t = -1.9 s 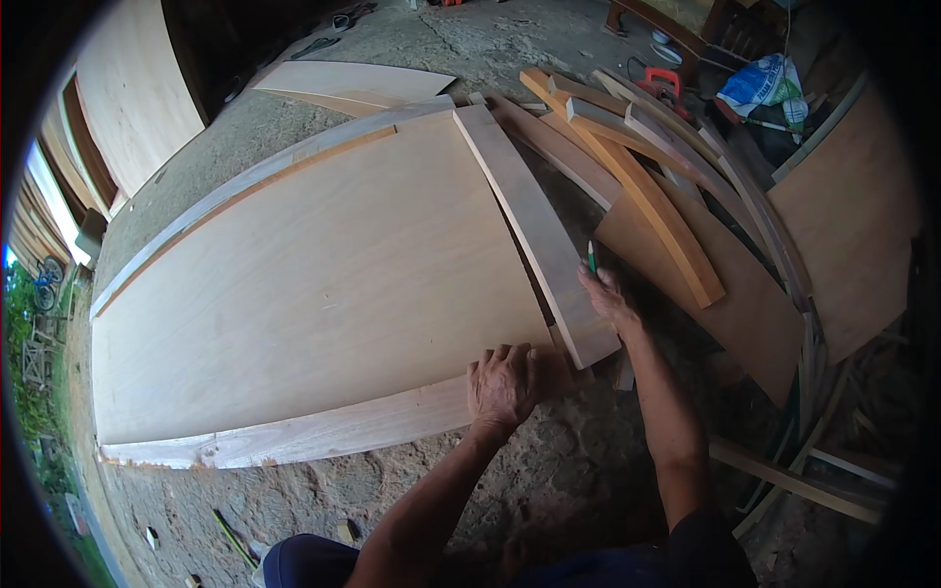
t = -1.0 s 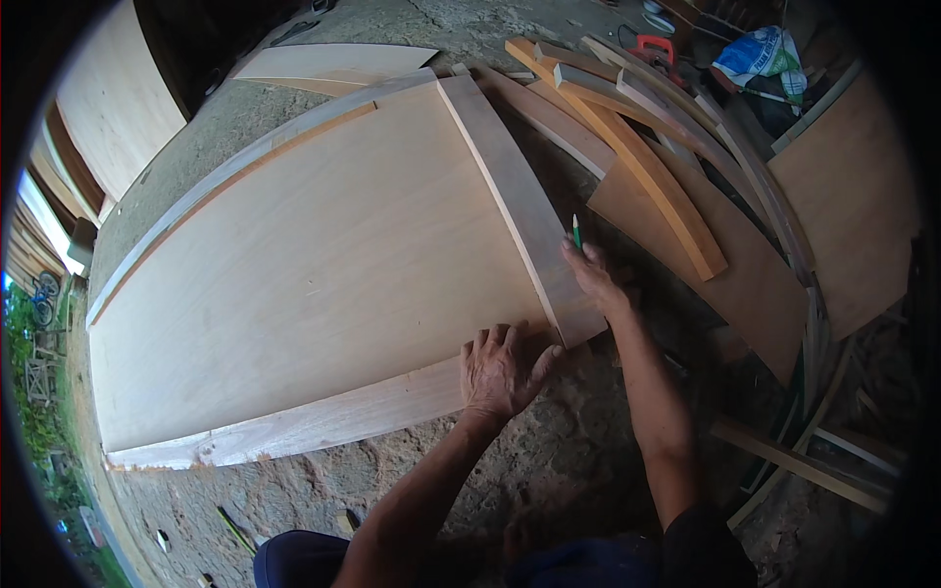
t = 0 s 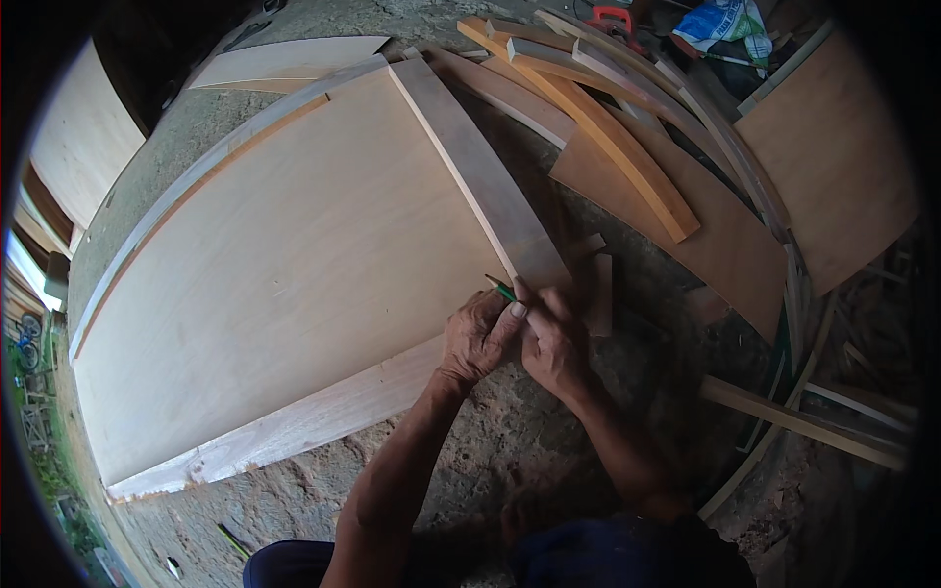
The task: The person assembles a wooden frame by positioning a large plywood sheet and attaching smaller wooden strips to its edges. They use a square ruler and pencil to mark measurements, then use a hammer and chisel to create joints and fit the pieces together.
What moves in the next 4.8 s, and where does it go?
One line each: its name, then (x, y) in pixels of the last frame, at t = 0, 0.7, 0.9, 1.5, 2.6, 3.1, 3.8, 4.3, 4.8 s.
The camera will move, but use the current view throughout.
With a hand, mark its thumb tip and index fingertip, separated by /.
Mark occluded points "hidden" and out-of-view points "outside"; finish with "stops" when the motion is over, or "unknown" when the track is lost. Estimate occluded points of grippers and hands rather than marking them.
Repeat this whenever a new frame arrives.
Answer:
short wide wooden plank: (475, 168) (480, 176) (482, 179) (483, 181) (483, 181) (480, 181) (417, 241) (356, 385) (363, 400)
green pencil: (506, 291) (478, 276) (496, 288) (509, 303) hidden hidden (415, 320) (362, 401) hidden
left hand: (509, 302)/(509, 299) (472, 305)/(464, 265) (484, 323)/(486, 280) (491, 336)/(504, 301) (493, 333)/(515, 304) (485, 320)/(500, 289) (419, 319)/(435, 260) (369, 408)/(354, 375) (445, 422)/(451, 364)
right hand: (522, 316)/(524, 274) (555, 281)/(566, 263) (556, 283)/(567, 263) (550, 282)/(561, 263) (550, 280)/(560, 263) (548, 278)/(558, 260) (553, 323)/(530, 316) (571, 305)/(557, 291) (458, 448)/(460, 400)

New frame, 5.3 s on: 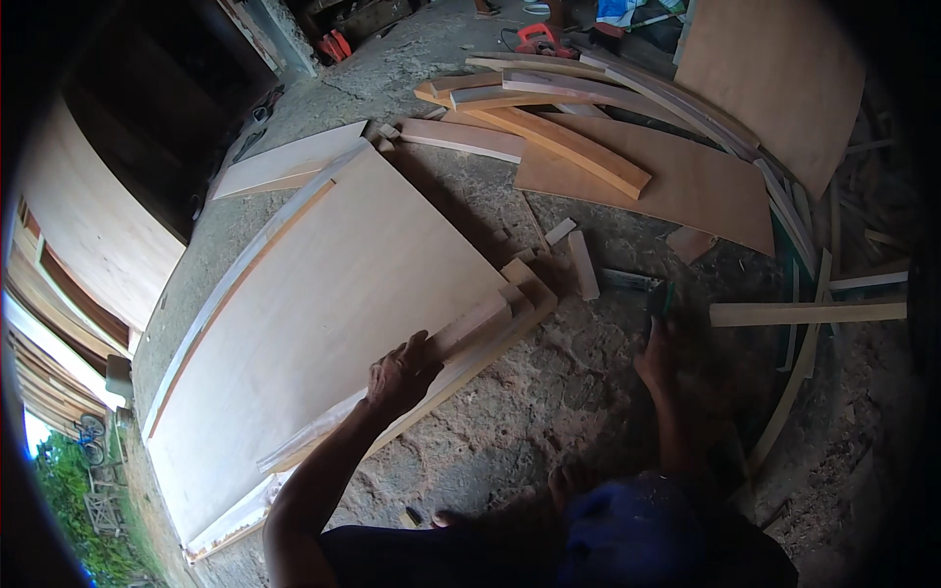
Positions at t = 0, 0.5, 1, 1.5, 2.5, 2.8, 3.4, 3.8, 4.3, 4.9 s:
short wide wooden plank: (394, 379) (405, 369) (402, 373) (406, 369) (407, 367) (406, 368) (403, 376) (400, 378) (416, 367) (416, 364)
green pencil: hidden hidden hidden hidden (585, 326) (554, 311) (537, 302) (568, 373) (595, 346) (564, 373)
metal try square: (657, 306) (655, 307) (546, 290) (507, 327) (510, 328) (513, 324) (518, 320) (509, 315) (545, 284) (513, 323)
left hand: (441, 365)/(427, 332) (467, 345)/(455, 317) (484, 330)/(440, 255) (476, 333)/(448, 276) (479, 331)/(451, 278) (486, 327)/(456, 282) (481, 326)/(456, 280) (472, 326)/(434, 272) (447, 349)/(420, 311) (458, 326)/(435, 287)
right hand: (638, 342)/(654, 312) (643, 336)/(669, 316) (557, 308)/(553, 286) (548, 320)/(554, 286) (590, 289)/(570, 277) (530, 296)/(528, 283) (520, 296)/(523, 293) (547, 361)/(552, 353) (570, 338)/(570, 326) (541, 368)/(542, 361)

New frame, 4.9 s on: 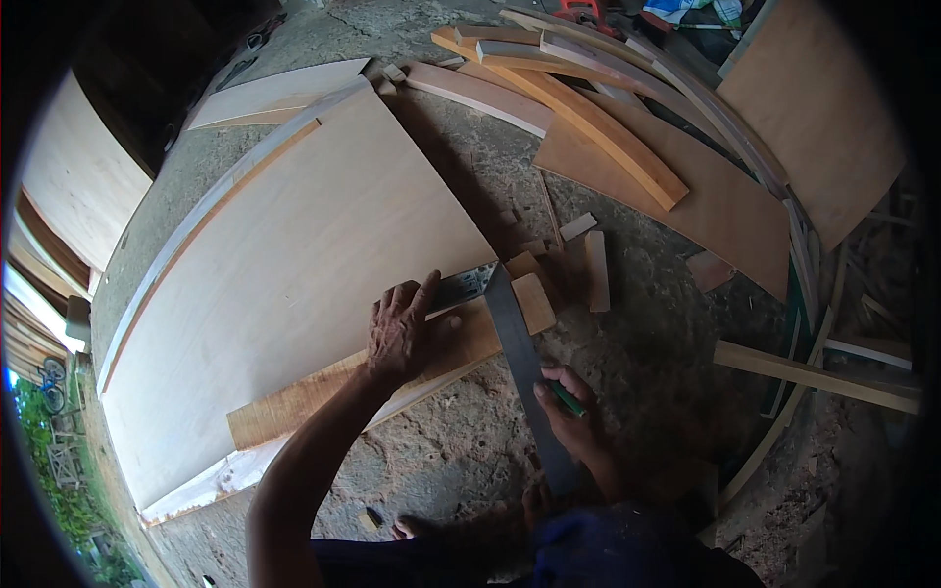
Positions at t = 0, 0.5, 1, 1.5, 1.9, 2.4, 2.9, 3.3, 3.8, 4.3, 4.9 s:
short wide wooden plank: (394, 363) (405, 363) (407, 341) (407, 330) (408, 334) (403, 349) (393, 366) (394, 371) (385, 372) (372, 374) (407, 373)
green pencil: (563, 395) (613, 307) (573, 278) (574, 275) (572, 275) (557, 294) (554, 319) hidden hidden hidden hidden
metal try square: (510, 323) (514, 329) (513, 331) (511, 323) (515, 326) (517, 331) (519, 329) (520, 331) (640, 300) (626, 322) (626, 322)
left hand: (450, 323)/(428, 272) (459, 320)/(442, 286) (458, 330)/(439, 296) (459, 342)/(441, 298) (459, 344)/(444, 299) (458, 332)/(445, 293) (461, 324)/(449, 289) (461, 324)/(448, 291) (460, 376)/(436, 300) (402, 412)/(387, 341) (404, 403)/(379, 337)
right hand: (539, 387)/(540, 377) (605, 283)/(601, 264) (574, 272)/(570, 258) (575, 271)/(572, 258) (573, 272)/(570, 259) (550, 284)/(543, 270) (535, 315)/(539, 304) (575, 404)/(572, 400) (631, 378)/(641, 366) (611, 389)/(619, 373) (624, 510)/(652, 487)

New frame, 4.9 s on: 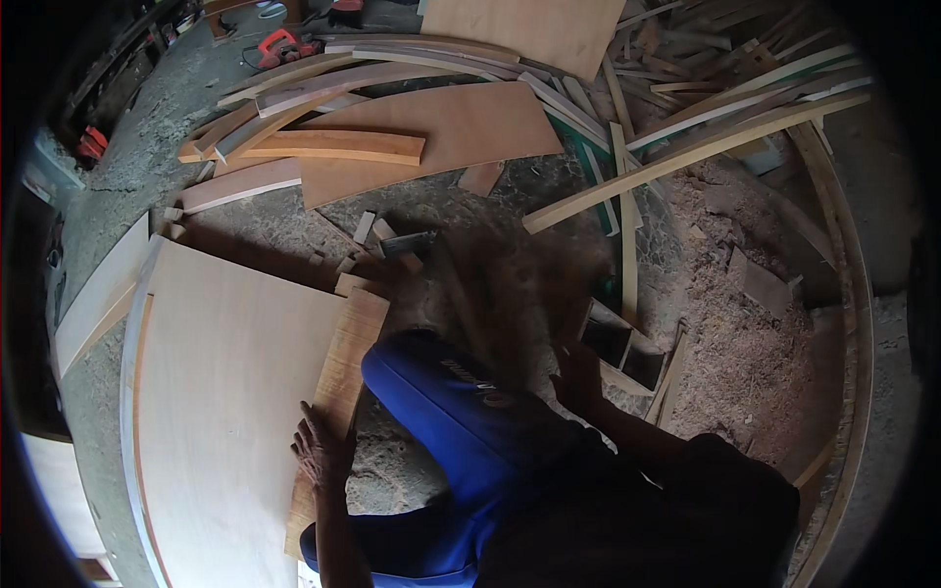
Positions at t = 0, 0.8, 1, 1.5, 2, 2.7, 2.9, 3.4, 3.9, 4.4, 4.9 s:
short wide wooden plank: (334, 412) (321, 434) (320, 429) (315, 433) (324, 421) (334, 425) (327, 436) (318, 431) (350, 434) (317, 432) (319, 411)
hand saw with wooden handle: hidden hidden outside outside outside outside outside outside outside (407, 268) (414, 197)
left hand: (350, 431)/(299, 405) (344, 425)/(301, 404) (338, 405)/(300, 385) (327, 402)/(296, 393) outside (501, 579)/(496, 578) (499, 584)/(496, 584) outside outside/(244, 580) (343, 368)/(282, 346) (348, 364)/(298, 335)
right hand: (552, 374)/(553, 345) (527, 299)/(527, 266) (362, 306)/(344, 288) (324, 351)/(319, 341) (329, 352)/(324, 344) (334, 363)/(327, 357) (327, 369)/(322, 362) (326, 373)/(311, 364) (413, 457)/(393, 489) (453, 289)/(434, 247) (468, 235)/(451, 208)

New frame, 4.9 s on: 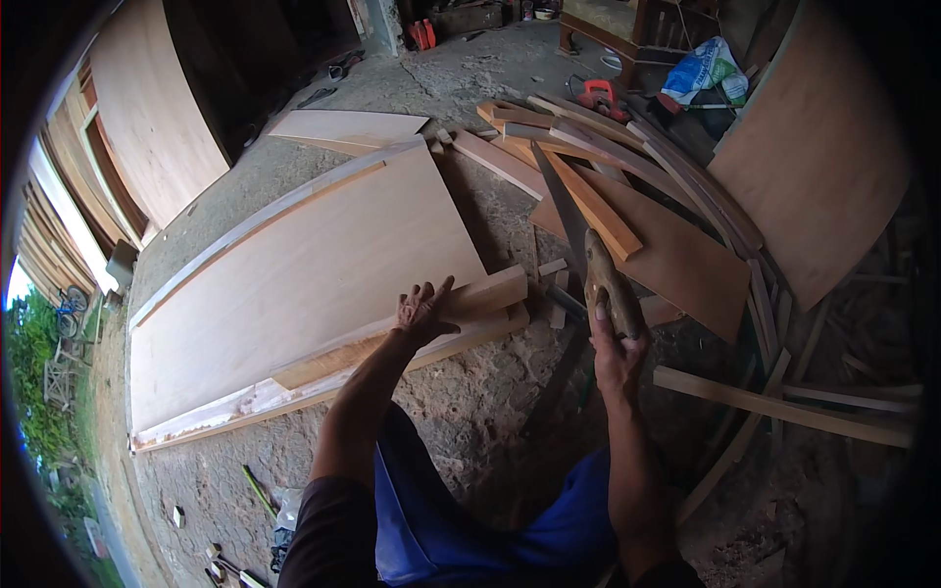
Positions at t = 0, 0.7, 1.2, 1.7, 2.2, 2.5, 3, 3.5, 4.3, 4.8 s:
short wide wooden plank: (404, 334) (409, 339) (413, 345) (422, 346) (414, 344) (410, 341) stops
hand saw with wooden handle: (579, 240) (550, 269) (525, 290) (522, 295) (530, 308) (542, 307) (543, 306) (540, 306) (557, 326) (568, 354)
left hand: (455, 330)/(447, 279) (493, 311)/(481, 298) (504, 303)/(493, 299) (512, 306)/(500, 299) (508, 307)/(500, 280) (504, 306)/(497, 287) stops
right hand: (600, 310)/(607, 286) (579, 367)/(594, 333) (564, 400)/(582, 373) (554, 408)/(578, 379) (566, 414)/(586, 382) (576, 419)/(592, 385) (577, 417)/(594, 382) (572, 412)/(587, 378) (592, 433)/(608, 395) (602, 461)/(616, 428)

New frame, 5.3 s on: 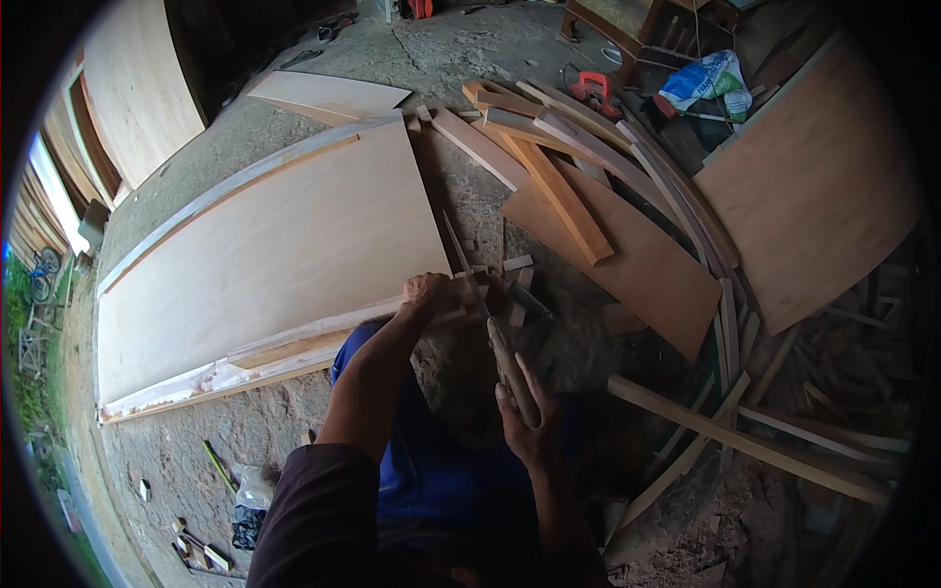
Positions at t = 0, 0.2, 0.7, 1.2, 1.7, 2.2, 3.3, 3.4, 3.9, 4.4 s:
hand saw with wooden handle: (484, 306) (491, 330) (485, 325) (488, 326) (492, 332) (468, 270) (504, 385) (487, 294) stops
right hand: (504, 389)/(521, 355) (516, 443)/(532, 410) (520, 428)/(536, 396) (512, 436)/(531, 401) (511, 437)/(529, 404) (479, 343)/(496, 312) (516, 477)/(529, 447) (495, 388)/(510, 359) (496, 378)/(512, 349) (494, 379)/(511, 349)

